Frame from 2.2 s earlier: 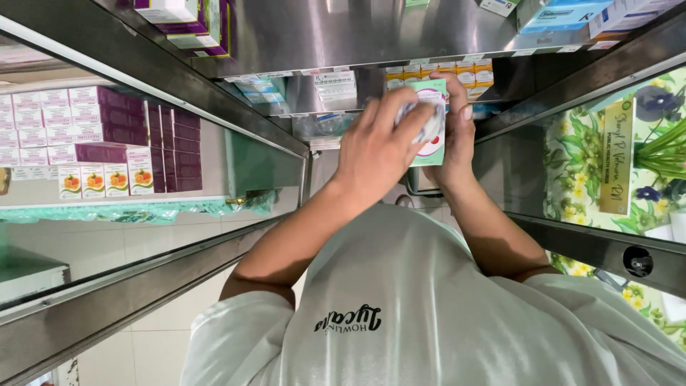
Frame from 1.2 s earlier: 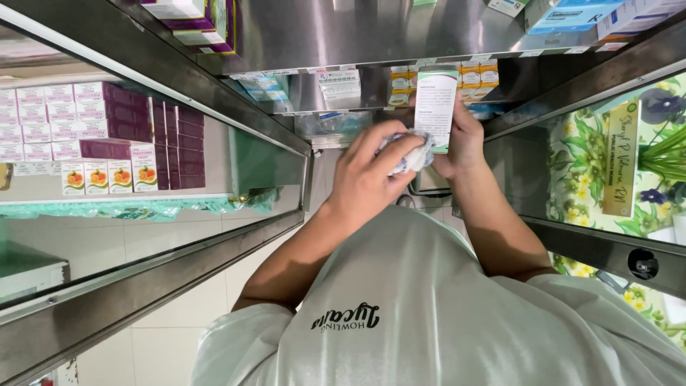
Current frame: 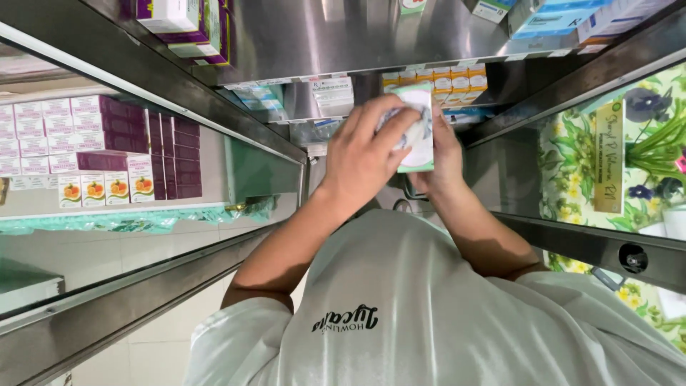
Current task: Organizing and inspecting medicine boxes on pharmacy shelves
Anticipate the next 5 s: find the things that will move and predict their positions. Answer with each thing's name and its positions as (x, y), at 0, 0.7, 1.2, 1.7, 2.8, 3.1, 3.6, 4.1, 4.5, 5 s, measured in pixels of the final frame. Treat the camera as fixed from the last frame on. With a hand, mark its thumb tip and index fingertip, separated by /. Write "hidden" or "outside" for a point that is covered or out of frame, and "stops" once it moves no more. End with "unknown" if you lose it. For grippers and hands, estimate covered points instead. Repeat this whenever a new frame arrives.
crumpled white cloth: (412, 129) (405, 117) (415, 100) (421, 137) (413, 164) (419, 102) (432, 149) (434, 169) (426, 103) (414, 118)
green cherry medicine box with handwritten mark: (414, 130) (411, 137) (414, 130) (417, 115) (421, 107) (423, 114) (429, 111) (431, 115) (428, 124) (417, 136)
left hand: (409, 140)/(415, 115) (404, 133)/(410, 106) (412, 117)/(418, 90) (413, 146)/(424, 120) (409, 161)/(418, 150) (416, 118)/(426, 92) (426, 158)/(432, 136) (426, 174)/(436, 159) (423, 116)/(432, 90) (415, 129)/(419, 104)
right hand: (434, 114)/(416, 101) (424, 115)/(405, 100) (430, 111)/(413, 91) (439, 101)/(419, 80) (442, 88)/(394, 82) (442, 99)/(410, 96) (448, 99)/(423, 103) (457, 93)/(419, 104) (448, 102)/(426, 99) (440, 115)/(418, 113)

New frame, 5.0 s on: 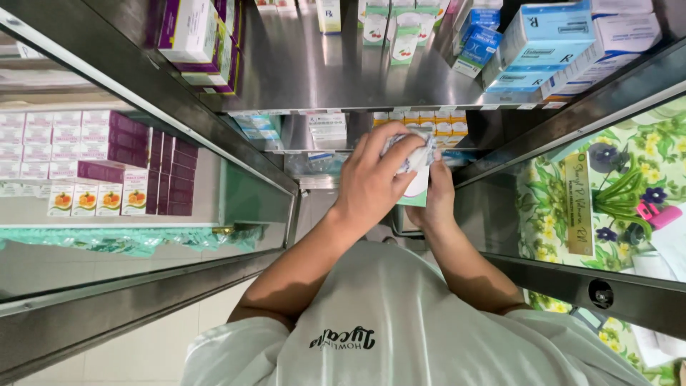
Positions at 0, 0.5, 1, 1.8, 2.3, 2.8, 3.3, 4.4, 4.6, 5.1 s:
crumpled white cloth: (414, 152) (406, 192) (455, 171) (483, 114) outside outside outside (410, 142) (377, 149) (336, 111)
green cherry medicine box with handwritten mark: (414, 169) (454, 156) (505, 154) (529, 104) outside outside outside hidden hidden hidden
left hand: (414, 162)/(420, 141) (412, 194)/(411, 183) (489, 184)/(474, 171) (517, 123)/(504, 97) outside outside outside (432, 139)/(423, 115) (397, 145)/(386, 122) (348, 108)/(339, 86)
right hand: (436, 153)/(417, 149) (487, 143)/(444, 126) (540, 141)/(534, 117) (499, 146)/(560, 121) outside outside outside (440, 152)/(468, 107) (408, 158)/(430, 115) (372, 101)/(395, 67)

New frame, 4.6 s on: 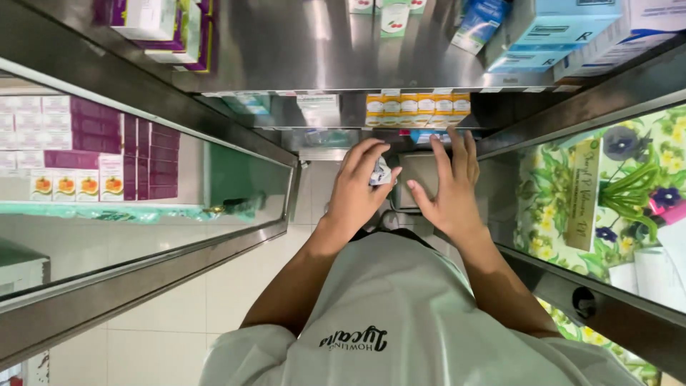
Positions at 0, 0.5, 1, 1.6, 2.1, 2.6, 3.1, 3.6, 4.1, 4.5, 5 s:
crumpled white cloth: (378, 172) (337, 129) (363, 51) (324, 185) (329, 199) (349, 187) (360, 212) (361, 233) (363, 215) (356, 185) (359, 177)
green cherry medicine box: (394, 17) (394, 17) (380, 19) (347, 158) (333, 183) (338, 195) (351, 188) (361, 192) (363, 193) (357, 204) (357, 202)
left hand: (398, 167)/(388, 145) (350, 127)/(341, 104) (378, 45)/(373, 20) (342, 180)/(334, 150) (354, 216)/(320, 188) (341, 186)/(352, 182) (351, 214)/(363, 203) (354, 234)/(369, 226) (360, 221)/(368, 211) (354, 193)/(364, 182) (356, 187)/(365, 175)
right hand: (409, 180)/(432, 138) (374, 119)/(398, 85) (378, 47)/(398, 26) (363, 172)/(363, 150) (357, 176)/(338, 157) (368, 179)/(360, 152) (379, 176)/(370, 149) (388, 180)/(378, 153) (390, 181)/(377, 156) (382, 183)/(372, 159) (383, 184)/(377, 157)

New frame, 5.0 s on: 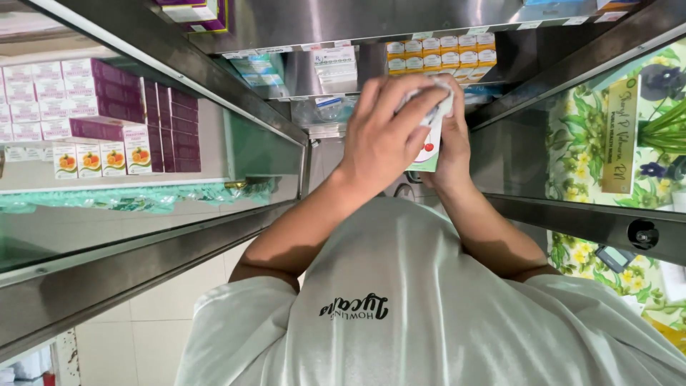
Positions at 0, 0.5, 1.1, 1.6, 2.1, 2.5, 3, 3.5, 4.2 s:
crumpled white cloth: (431, 99) (427, 177) (433, 141) (432, 179) (436, 131) (428, 124) (423, 155) (430, 174) (427, 186)
left hand: (424, 113)/(443, 93) (423, 173)/(437, 165) (432, 148)/(441, 131) (431, 179)/(441, 167) (435, 143)/(448, 122) (430, 135)/(443, 115) (429, 162)/(441, 146) (432, 175)/(442, 160) (425, 187)/(435, 177)
right hand: (450, 110)/(439, 81) (445, 115)/(424, 88) (449, 103)/(430, 84) (457, 107)/(438, 79) (452, 110)/(433, 85) (451, 110)/(435, 85) (449, 117)/(431, 91) (452, 113)/(431, 85) (457, 127)/(430, 106)

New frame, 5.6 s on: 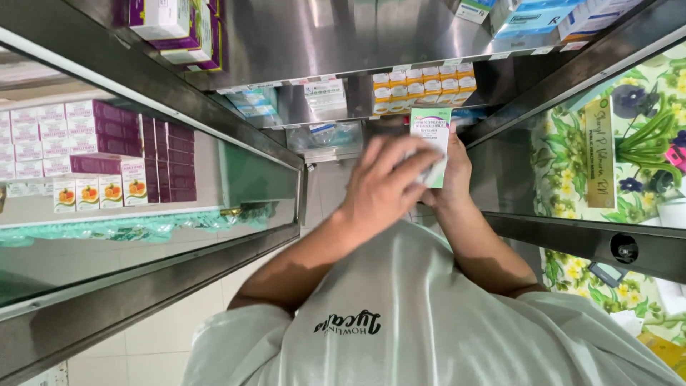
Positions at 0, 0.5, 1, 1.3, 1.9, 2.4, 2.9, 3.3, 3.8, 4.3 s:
crumpled white cloth: (422, 164) (429, 190) (420, 158) (409, 157) (416, 146) (420, 189) (419, 186) (431, 120) (422, 159) (429, 184)
left hand: (423, 177)/(438, 156) (428, 190)/(438, 179) (424, 161)/(435, 146) (417, 164)/(430, 148) (418, 161)/(432, 142) (419, 192)/(430, 178) (418, 184)/(428, 172) (428, 128)/(440, 110) (425, 168)/(439, 146) (425, 185)/(438, 171)
right hand: (453, 126)/(421, 132) (456, 124)/(412, 137) (452, 117)/(423, 124) (452, 121)/(424, 123) (446, 130)/(422, 132) (457, 136)/(415, 125) (454, 122)/(410, 108) (452, 124)/(419, 110) (452, 129)/(418, 124) (452, 130)/(416, 126)

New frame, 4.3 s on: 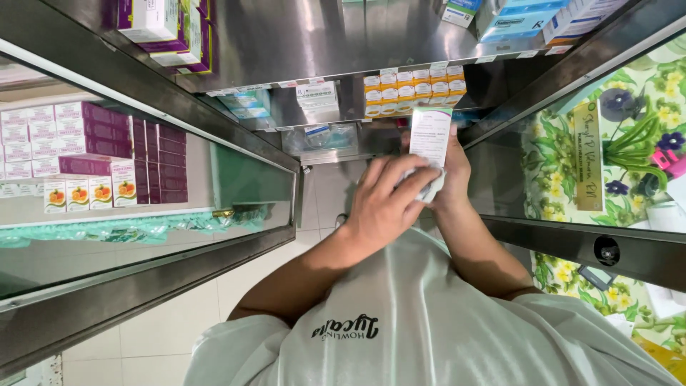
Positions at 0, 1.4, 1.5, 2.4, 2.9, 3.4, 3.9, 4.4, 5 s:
crumpled white cloth: (428, 184) (400, 179) (400, 179) (508, 118) outside outside outside (569, 19) (507, 67)
green cherry medicine box: (430, 145) (466, 141) (468, 147) (610, 49) outside outside outside outside outside
left hand: (424, 185)/(437, 171) (406, 180)/(411, 169) (406, 161)/(411, 162) (553, 104)/(566, 54) outside outside outside outside (525, 32)/outside
right hand: (450, 130)/(415, 125) (491, 131)/(458, 117) (505, 130)/(449, 119) (534, 121)/(588, 92) outside outside outside outside outside

